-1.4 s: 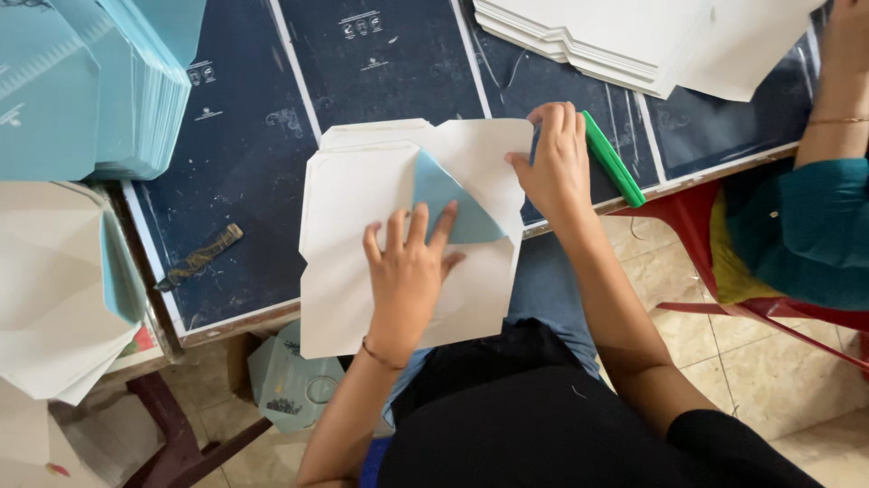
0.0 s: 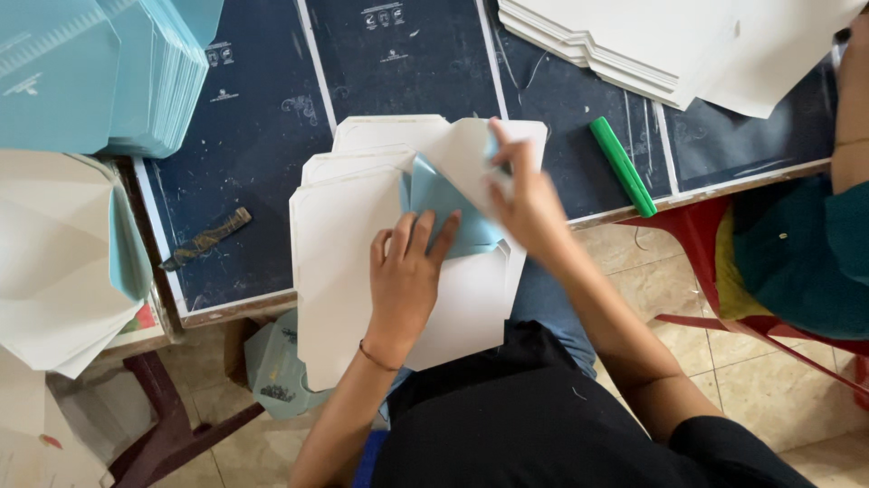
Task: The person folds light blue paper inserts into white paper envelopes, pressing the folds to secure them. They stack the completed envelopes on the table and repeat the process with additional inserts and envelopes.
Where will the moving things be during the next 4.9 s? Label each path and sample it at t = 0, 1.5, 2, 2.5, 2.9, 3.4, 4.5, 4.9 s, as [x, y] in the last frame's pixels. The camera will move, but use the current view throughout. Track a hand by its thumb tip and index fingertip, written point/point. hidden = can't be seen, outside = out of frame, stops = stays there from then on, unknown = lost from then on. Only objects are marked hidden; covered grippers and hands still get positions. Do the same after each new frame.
white and blue envelope blanks: [401, 271] [408, 248] [395, 219] [338, 7] [363, 24] stops
white and blue envelope blanks: hidden hidden hidden [428, 227] [427, 219] [422, 223] [409, 248] [409, 249]
left hand: [442, 250]/[458, 228] [457, 210]/[465, 213] [473, 215]/[511, 251] [438, 238]/[445, 209] [478, 256]/[474, 208] [470, 259]/[445, 201] [449, 258]/[455, 218] [448, 254]/[467, 208]
right hand: [488, 188]/[504, 173] [517, 155]/[545, 119] [501, 228]/[512, 164] outside [526, 165]/[548, 134] [447, 218]/[466, 199] [500, 177]/[515, 149] [454, 211]/[457, 170]

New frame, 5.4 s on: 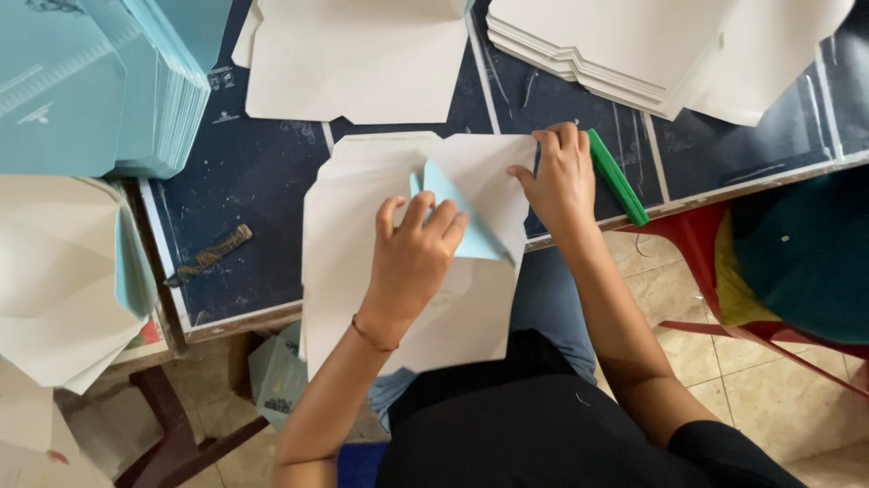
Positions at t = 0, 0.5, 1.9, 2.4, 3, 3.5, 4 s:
white and blue envelope blanks: [407, 262] [397, 271] hidden [356, 40] stops
white and blue envelope blanks: hidden hidden [422, 242] [424, 234] [422, 234] [420, 238] [403, 263]
left hand: [456, 228]/[465, 227] [438, 259]/[446, 245] [438, 245]/[434, 215] [469, 262]/[467, 228] [454, 252]/[416, 205] [454, 228]/[475, 211] [446, 273]/[451, 238]
right hand: [512, 183]/[541, 146] [433, 234]/[460, 207] unknown

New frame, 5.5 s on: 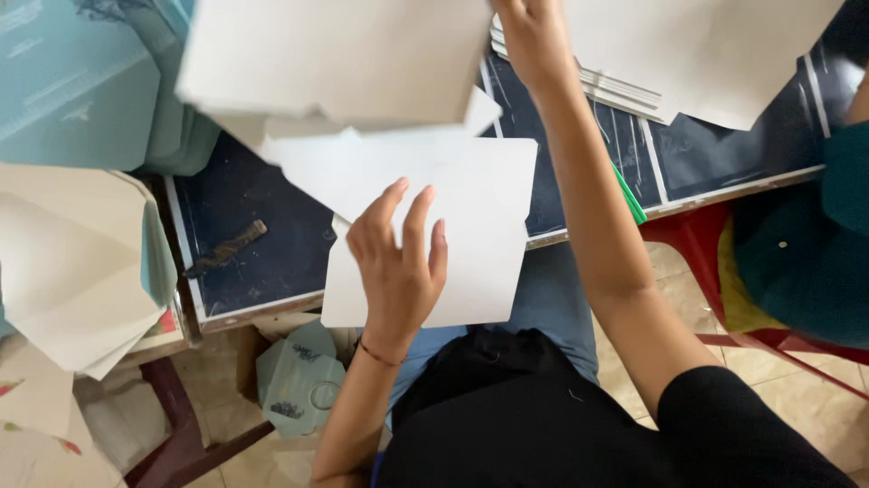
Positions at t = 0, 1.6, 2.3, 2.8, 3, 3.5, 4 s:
white and blue envelope blanks: hidden [440, 209] [450, 214] [475, 213] [450, 225] [426, 243] [426, 243]
white and blue envelope blanks: hidden hidden [319, 106] [181, 235] [158, 275] [153, 359] [88, 289]
light blue envelope: hidden hidden hidden [203, 41] [235, 66] [240, 190] hidden
left hand: [437, 226]/[431, 201] [463, 355]/[459, 304] [214, 36]/[188, 105] [118, 272]/[71, 282] outside [50, 436]/[58, 430] outside/[11, 430]

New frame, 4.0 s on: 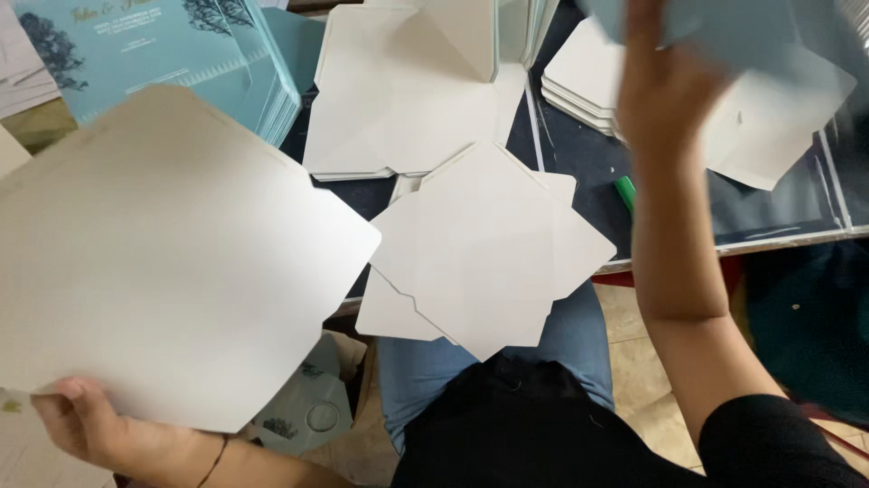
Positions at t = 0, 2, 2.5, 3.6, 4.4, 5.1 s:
white and blue envelope blanks: [486, 248] [486, 248] hidden hidden [481, 244] [466, 246]
white and blue envelope blanks: [170, 258] [325, 196] [447, 243] [455, 234] [416, 97] [416, 97]
left hand: [53, 371]/[77, 383] [255, 300]/[282, 303] [402, 311]/[322, 307] [468, 281]/[450, 247] [495, 283]/[497, 246] [494, 289]/[485, 254]

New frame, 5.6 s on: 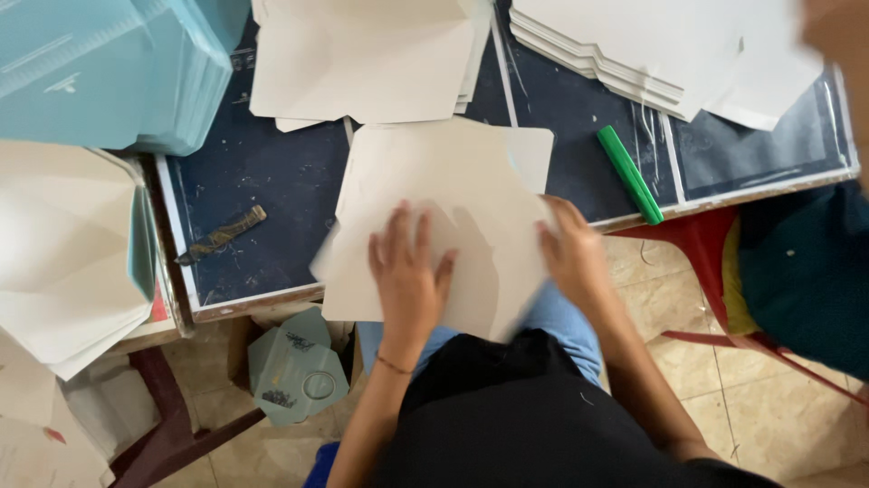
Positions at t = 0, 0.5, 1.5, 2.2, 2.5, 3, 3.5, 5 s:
white and blue envelope blanks: [434, 228] [441, 122] [348, 60] stops
white and blue envelope blanks: [385, 284] [385, 284] [430, 224] [431, 222] [433, 224] [417, 253] [410, 253] [419, 239]
left hand: [455, 256]/[426, 219] [337, 209]/[298, 177] [461, 261]/[452, 232] [473, 235]/[490, 207] [478, 234]/[486, 203] [475, 235]/[485, 225] [463, 258]/[467, 227] [458, 187]/[475, 189]
right hand: [541, 234]/[542, 217] [619, 99]/[603, 66] [473, 210]/[487, 192] [529, 180]/[533, 159] [529, 181]/[556, 139] [529, 186]/[546, 137] [480, 209]/[480, 179] [502, 258]/[504, 181]

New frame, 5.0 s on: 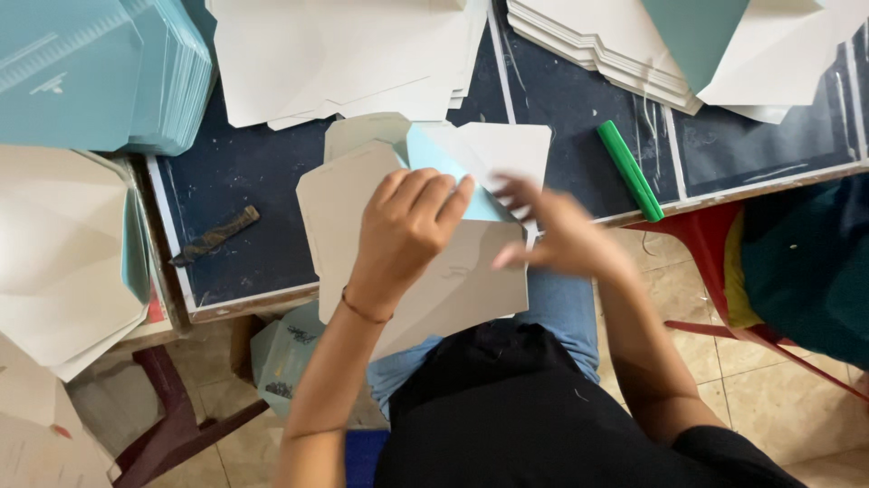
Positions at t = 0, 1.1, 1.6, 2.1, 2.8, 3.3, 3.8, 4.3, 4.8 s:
white and blue envelope blanks: [414, 241] [336, 41] [336, 41] [336, 41] [336, 41] [336, 41] [336, 41] hidden hidden
white and blue envelope blanks: hidden [433, 222] [429, 221] [426, 220] [421, 247] [415, 245] [429, 241] [408, 56] outside
left hand: [453, 187]/[471, 190] [470, 259]/[466, 218] [471, 256]/[467, 218] [469, 256]/[473, 202] [453, 256]/[469, 224] [448, 250]/[443, 233] [492, 203]/[497, 180] [318, 247]/[268, 230] [315, 246]/[303, 227]
right hand: [500, 256]/[502, 178] [531, 169]/[545, 127] [488, 190]/[501, 164] [461, 232]/[470, 163] [524, 169]/[554, 132] [430, 254]/[456, 199] [502, 223]/[517, 193] [529, 55]/[564, 11] outside

